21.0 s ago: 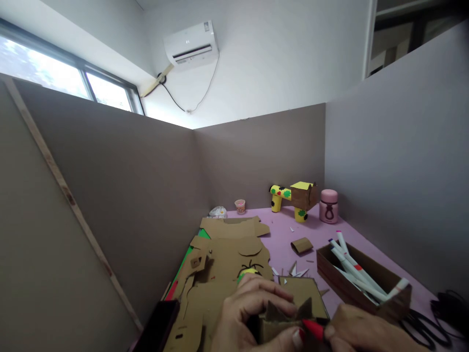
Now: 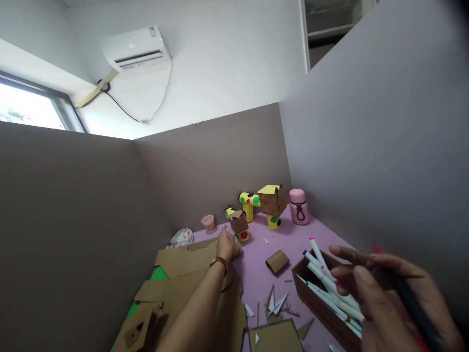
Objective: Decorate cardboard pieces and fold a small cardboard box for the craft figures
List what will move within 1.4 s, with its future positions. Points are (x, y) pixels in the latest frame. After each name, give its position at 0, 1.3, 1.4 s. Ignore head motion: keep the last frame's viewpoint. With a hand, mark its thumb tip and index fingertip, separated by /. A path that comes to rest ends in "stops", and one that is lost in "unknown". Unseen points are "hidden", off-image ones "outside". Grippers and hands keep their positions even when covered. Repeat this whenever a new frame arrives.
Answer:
red and black marker pen: (409, 303) outside outside
right hand: (354, 269)/(371, 261) (399, 321)/(403, 340) (402, 324)/(408, 344)

